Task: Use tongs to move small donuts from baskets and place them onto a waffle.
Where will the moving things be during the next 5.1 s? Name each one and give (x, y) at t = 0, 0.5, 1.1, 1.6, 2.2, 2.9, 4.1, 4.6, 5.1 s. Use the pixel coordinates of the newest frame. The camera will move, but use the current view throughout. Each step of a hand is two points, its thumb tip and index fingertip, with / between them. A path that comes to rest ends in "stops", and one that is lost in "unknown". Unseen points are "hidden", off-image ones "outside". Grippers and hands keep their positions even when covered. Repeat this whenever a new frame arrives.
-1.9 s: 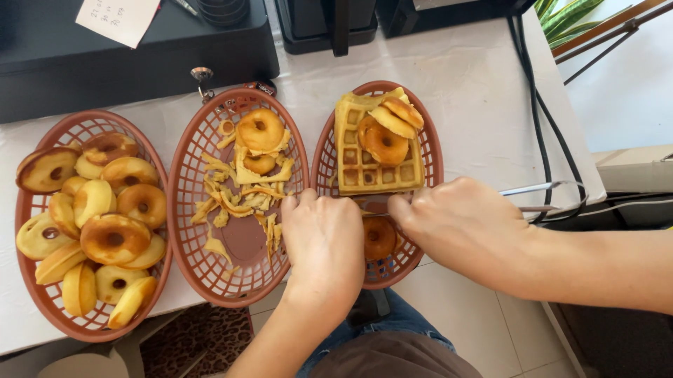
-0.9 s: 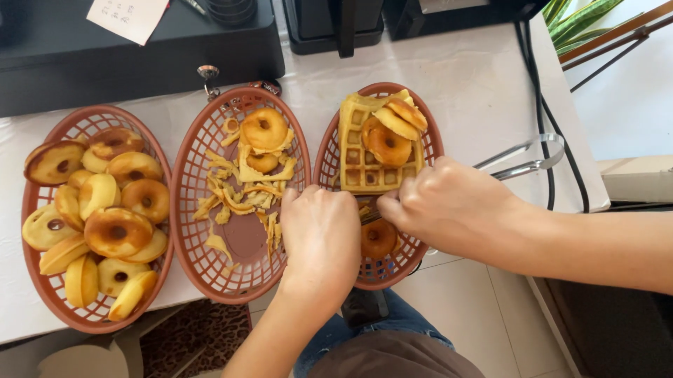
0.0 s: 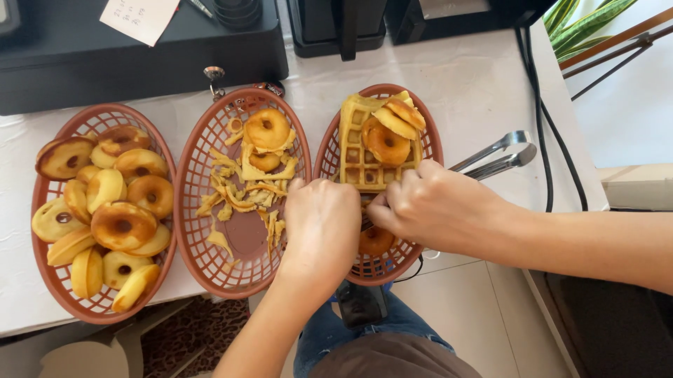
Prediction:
metal tongs: (452, 181) (475, 173) (451, 190) (467, 178) (464, 188) (456, 193) (435, 211) (527, 130) (530, 133)
browned mini donut: (374, 236) (374, 236) (374, 236) (374, 236) (374, 236) (374, 236) (374, 236) (374, 236) (376, 252)
left hand: (341, 208)/(342, 216) (345, 205)/(342, 210) (345, 214)/(350, 215) (345, 206)/(363, 200) (339, 208)/(338, 209) (350, 207)/(343, 214) (333, 225)/(351, 209) (361, 248)/(371, 215) (359, 256)/(392, 236)
right hand: (406, 195)/(400, 190) (427, 193)/(419, 185) (401, 195)/(415, 199) (424, 198)/(411, 193) (416, 200)/(415, 199) (401, 200)/(413, 207) (373, 224)/(388, 212) (444, 178)/(463, 158) (439, 183)/(464, 161)

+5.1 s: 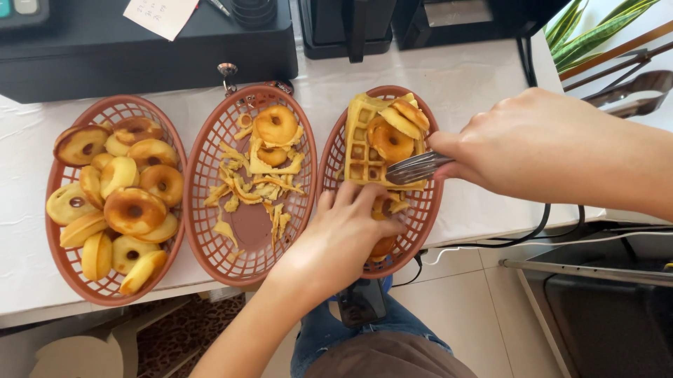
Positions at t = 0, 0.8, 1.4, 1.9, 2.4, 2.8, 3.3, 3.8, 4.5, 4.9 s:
metal tongs: (531, 131) (485, 174) (453, 172) (477, 153) (516, 132) (505, 148) (460, 180) (462, 183) (476, 187) (525, 177)
browned mini donut: (381, 240) (375, 221) (376, 214) (378, 229) (378, 229) (378, 229) (378, 229) (378, 229) (378, 229) (374, 217)
left hand: (363, 247)/(396, 230) (373, 231)/(350, 203) (372, 233)/(352, 206) (370, 244)/(355, 207) (368, 220)/(375, 215) (363, 218)/(362, 219) (352, 203)/(348, 204) (338, 209)/(341, 191) (357, 249)/(348, 222) (352, 221)/(345, 206)
right hand: (443, 177)/(467, 157) (425, 211)/(459, 207) (419, 221)/(416, 207) (426, 197)/(437, 193) (428, 185)/(469, 178) (438, 204)/(444, 198) (402, 201)/(410, 202) (413, 191)/(426, 196) (420, 203)/(428, 204) (461, 203)/(464, 192)

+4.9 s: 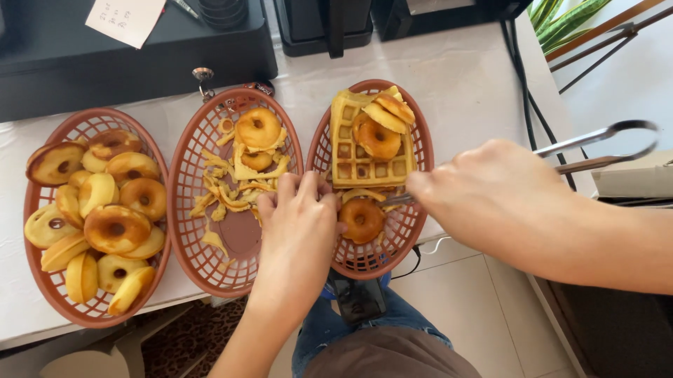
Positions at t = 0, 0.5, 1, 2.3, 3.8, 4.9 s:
metal tongs: (513, 169) (480, 183) (496, 166) (411, 200) (460, 154) (461, 139)
browned mini donut: (361, 219) (376, 216) (382, 216) hidden (373, 189) (378, 172)
left hand: (342, 223)/(333, 208) (343, 235)/(351, 216) (363, 224)/(358, 226) (327, 200)/(330, 217) (364, 216)/(356, 197) (351, 184)/(346, 179)
right hand: (450, 199)/(452, 187) (419, 229)/(432, 208) (424, 216)/(440, 191) (355, 213)/(371, 199) (430, 190)/(449, 181) (436, 174)/(455, 170)

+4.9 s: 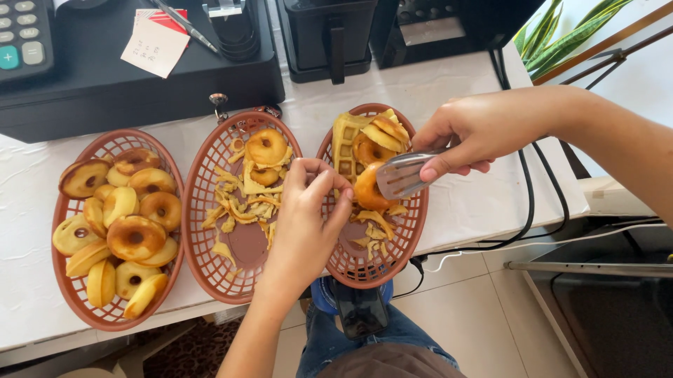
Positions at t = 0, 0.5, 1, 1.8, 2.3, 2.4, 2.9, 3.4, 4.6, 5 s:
metal tongs: (447, 155) (448, 154) (503, 115) (475, 144) (493, 176) (486, 192) (485, 194) (488, 179) (444, 228) (468, 188)
browned mini donut: (374, 187) (371, 180) (348, 173) stops
golden mini donut with ragged edge: (266, 147) (266, 147) (266, 147) (253, 154) (348, 230) (339, 225) (354, 229) (361, 228) hidden (367, 237)
left hand: (349, 196)/(344, 192) (377, 222)/(345, 162) (371, 200)/(338, 144) (270, 171)/(244, 160) (361, 254)/(334, 228) (354, 251)/(330, 226) (373, 256)/(343, 228) (355, 255)/(355, 205) (352, 238)/(342, 231) (364, 240)/(344, 230)
right hand: (426, 187)/(443, 183) (418, 180)/(434, 179) (442, 138)/(476, 137) (417, 188)/(432, 149) (448, 207)/(440, 194) (443, 204)/(437, 196) (437, 209)/(426, 193) (416, 218)/(446, 208) (389, 218)/(393, 218) (413, 197)/(409, 200)

